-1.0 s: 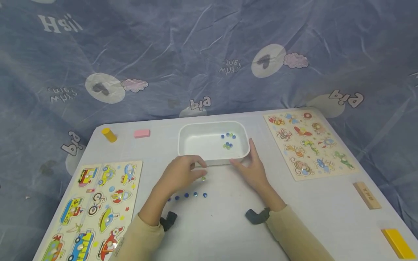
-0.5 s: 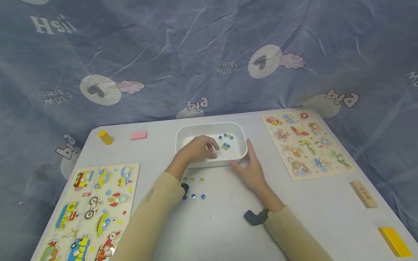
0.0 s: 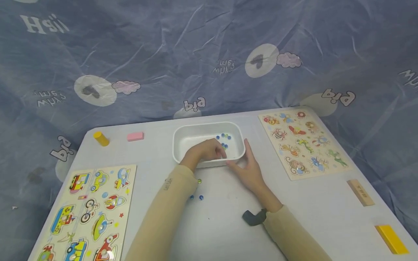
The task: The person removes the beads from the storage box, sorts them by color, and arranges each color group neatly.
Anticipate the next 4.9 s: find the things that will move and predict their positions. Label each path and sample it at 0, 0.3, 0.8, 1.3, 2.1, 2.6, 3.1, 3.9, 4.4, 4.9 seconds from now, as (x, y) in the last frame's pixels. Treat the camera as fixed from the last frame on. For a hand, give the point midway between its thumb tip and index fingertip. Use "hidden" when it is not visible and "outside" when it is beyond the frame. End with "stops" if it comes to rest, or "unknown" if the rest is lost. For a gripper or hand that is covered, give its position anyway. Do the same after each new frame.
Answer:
green glass bead: hidden hidden hidden (219, 150) (216, 145) (207, 168) (210, 182) stops
left hand: (226, 158) (226, 161) (223, 162) (226, 155) (222, 147) (213, 170) (216, 183) (217, 184) (217, 173) (219, 146)

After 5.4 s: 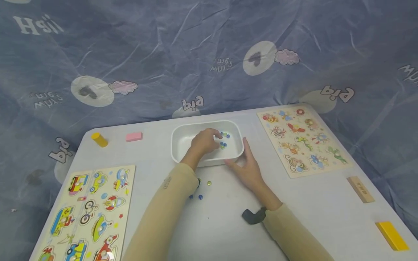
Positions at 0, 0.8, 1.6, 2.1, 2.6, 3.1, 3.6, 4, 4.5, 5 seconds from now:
blue glass bead: (221, 144) (222, 143) (223, 134) (216, 139) (212, 176) (212, 193) (212, 196) stops
left hand: (225, 141) (227, 142) (228, 133) (221, 140) (218, 178) (218, 194) (218, 197) (214, 189) (214, 146) (223, 142)

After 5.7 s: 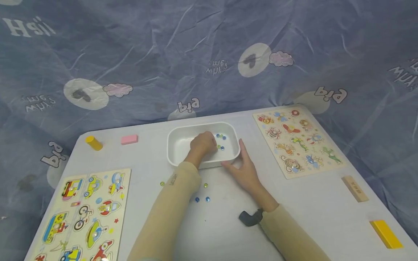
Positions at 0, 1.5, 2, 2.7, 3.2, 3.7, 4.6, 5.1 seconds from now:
green glass bead: (216, 148) (215, 183) (215, 183) (215, 186) stops
left hand: (220, 148) (220, 184) (222, 184) (219, 186) (210, 162) (219, 144) (220, 148) (218, 146)

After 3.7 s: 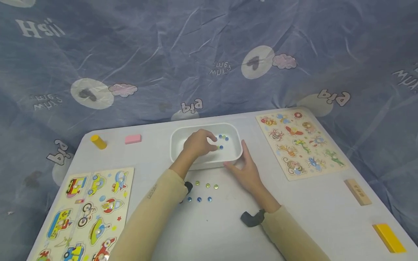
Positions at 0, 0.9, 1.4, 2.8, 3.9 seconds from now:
green glass bead: (218, 147) (218, 148) (217, 148) (221, 175) (224, 184)
left hand: (221, 145) (223, 149) (220, 146) (227, 176) (229, 185)

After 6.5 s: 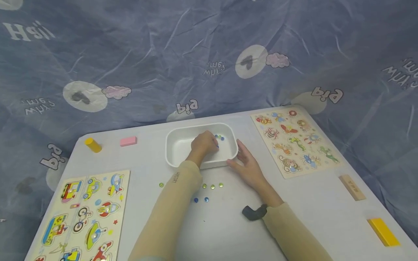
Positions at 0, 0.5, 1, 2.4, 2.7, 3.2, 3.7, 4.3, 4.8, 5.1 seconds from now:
blue glass bead: (217, 149) (223, 135) (220, 154) (217, 197) stops
left hand: (221, 148) (229, 135) (226, 156) (223, 199) (222, 198) (217, 189) (207, 150) (215, 138) stops

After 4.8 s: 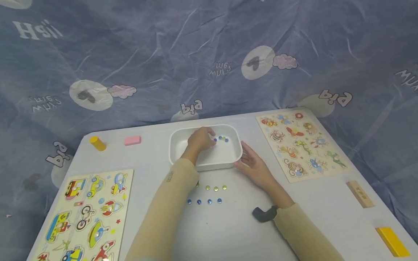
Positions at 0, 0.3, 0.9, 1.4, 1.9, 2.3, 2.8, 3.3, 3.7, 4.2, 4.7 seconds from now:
blue glass bead: (215, 140) (215, 139) (220, 134) (225, 153) (229, 193) (231, 200) stops
left hand: (219, 140) (220, 141) (225, 135) (232, 155) (235, 195) (238, 202) (238, 200) (237, 200) (235, 185) (224, 140) (225, 136)

